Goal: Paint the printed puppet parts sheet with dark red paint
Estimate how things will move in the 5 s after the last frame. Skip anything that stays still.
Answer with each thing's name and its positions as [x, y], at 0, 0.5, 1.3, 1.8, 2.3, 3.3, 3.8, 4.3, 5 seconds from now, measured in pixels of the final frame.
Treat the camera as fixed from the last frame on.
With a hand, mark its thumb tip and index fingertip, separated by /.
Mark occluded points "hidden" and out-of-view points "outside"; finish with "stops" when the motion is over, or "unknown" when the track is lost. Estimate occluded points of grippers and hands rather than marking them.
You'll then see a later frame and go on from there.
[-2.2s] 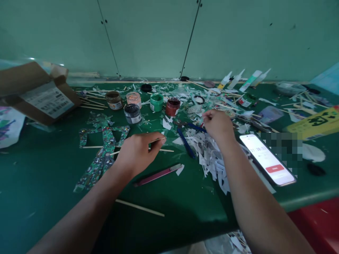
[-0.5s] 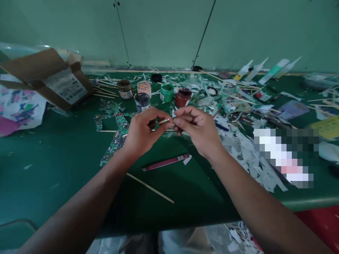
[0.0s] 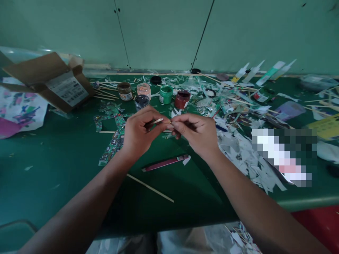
short wooden stick: [155, 122] [157, 123] [163, 132] [159, 131] [159, 132] [165, 145] [151, 132] [158, 131] [168, 138]
left hand: [174, 122]/[168, 124] [171, 124]/[173, 120] [164, 129]/[167, 131] [170, 124]/[168, 127] [170, 123]/[166, 127] [167, 130]/[168, 134] [162, 119]/[165, 123] [165, 124]/[169, 125] [160, 135]/[168, 134]
right hand: [172, 123]/[169, 125] [176, 124]/[176, 125] [174, 132]/[175, 131] [175, 130]/[175, 130] [172, 129]/[171, 128] [172, 135]/[176, 135] [175, 130]/[176, 130] [173, 130]/[174, 129] [173, 136]/[178, 135]

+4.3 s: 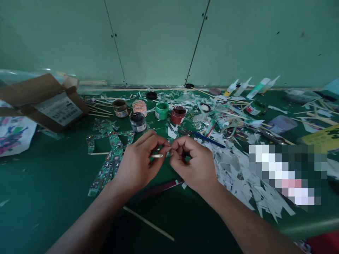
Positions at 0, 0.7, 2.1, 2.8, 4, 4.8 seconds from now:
short wooden stick: [155, 156] [167, 162] [153, 153] [160, 165] [159, 148] [160, 151]
left hand: [163, 147]/[167, 149] [158, 159]/[167, 158] [166, 143]/[164, 151] [167, 151]/[167, 159] [155, 150]/[159, 155] [155, 153]/[156, 160]
right hand: [172, 154]/[173, 153] [172, 160]/[177, 159] [168, 146]/[169, 152] [173, 161]/[179, 159] [169, 148]/[172, 155] [166, 149]/[170, 156]

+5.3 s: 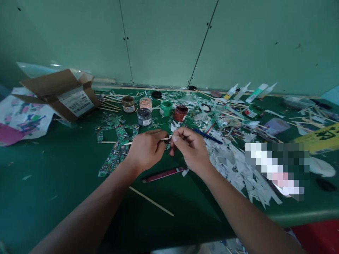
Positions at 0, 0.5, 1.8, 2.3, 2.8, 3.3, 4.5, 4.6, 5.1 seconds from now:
left hand: [160, 140]/[159, 147] [160, 141]/[159, 146] [168, 136]/[168, 137] [166, 137]/[166, 140] [171, 138]/[168, 145] [171, 137]/[164, 147] [174, 141]/[170, 150] [174, 140]/[169, 150] [173, 140]/[166, 151]

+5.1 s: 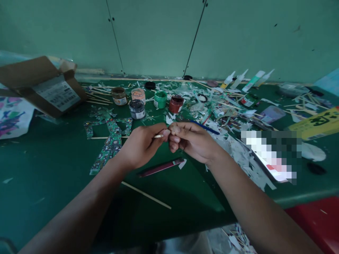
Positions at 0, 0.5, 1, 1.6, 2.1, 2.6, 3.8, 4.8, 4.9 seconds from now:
green patterned puppet on a wooden rod: [112, 140] [112, 140] [112, 140] [112, 140] [112, 140] [112, 140] [112, 145] [124, 137] [127, 135]
short wooden stick: [158, 137] [157, 137] [156, 134] [157, 135] [158, 135] [158, 135] [149, 131] stops
left hand: [167, 133]/[161, 144] [160, 135]/[164, 128] [156, 135]/[162, 126] [158, 137]/[161, 130] [157, 136]/[161, 130] [158, 136]/[162, 132] [109, 151]/[106, 141] [150, 158]/[152, 142] [151, 148]/[153, 139]
right hand: [171, 127]/[174, 139] [171, 127]/[170, 136] [165, 131]/[166, 139] [165, 130]/[163, 138] [165, 130]/[163, 138] [165, 130]/[165, 137] [172, 141]/[172, 145] [165, 139]/[168, 144] [165, 138]/[169, 142]

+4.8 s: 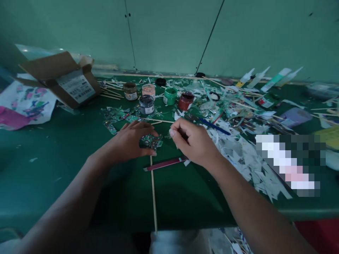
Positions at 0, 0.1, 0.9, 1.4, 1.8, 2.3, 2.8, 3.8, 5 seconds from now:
green patterned puppet on a wooden rod: [132, 128] [136, 126] [141, 119] [133, 123] [137, 124] [140, 126] [139, 126] [141, 130] [149, 132]
left hand: [156, 151]/[158, 136] [157, 142]/[160, 133] [161, 135]/[163, 120] [173, 124]/[178, 121] [174, 124]/[179, 120] [177, 128]/[179, 114] [180, 132]/[181, 120] [177, 128]/[175, 122] [182, 131]/[180, 121]
right hand: [172, 133]/[174, 138] [172, 132]/[176, 137] [179, 122]/[181, 127] [182, 119]/[183, 125] [182, 118]/[184, 125] [178, 119]/[181, 127] [176, 121]/[179, 131] [174, 124]/[174, 128] [177, 121]/[177, 128]

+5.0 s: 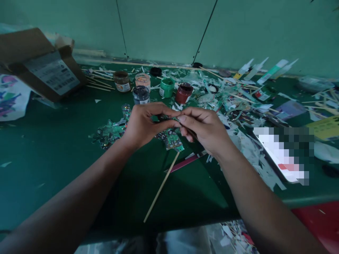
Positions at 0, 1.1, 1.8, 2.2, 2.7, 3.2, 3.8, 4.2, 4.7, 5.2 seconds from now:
green patterned puppet on a wooden rod: [148, 131] [156, 135] [157, 135] [158, 135] [158, 135] [156, 136] [160, 137] [160, 137] [162, 135] [166, 136]
left hand: [183, 127]/[180, 116] [178, 125]/[178, 113] [174, 124]/[174, 120] [175, 121]/[173, 122] [175, 122]/[174, 121] [175, 125]/[175, 122] [177, 126]/[180, 116] [177, 127]/[179, 118] [182, 124]/[177, 117] [185, 122]/[185, 112]

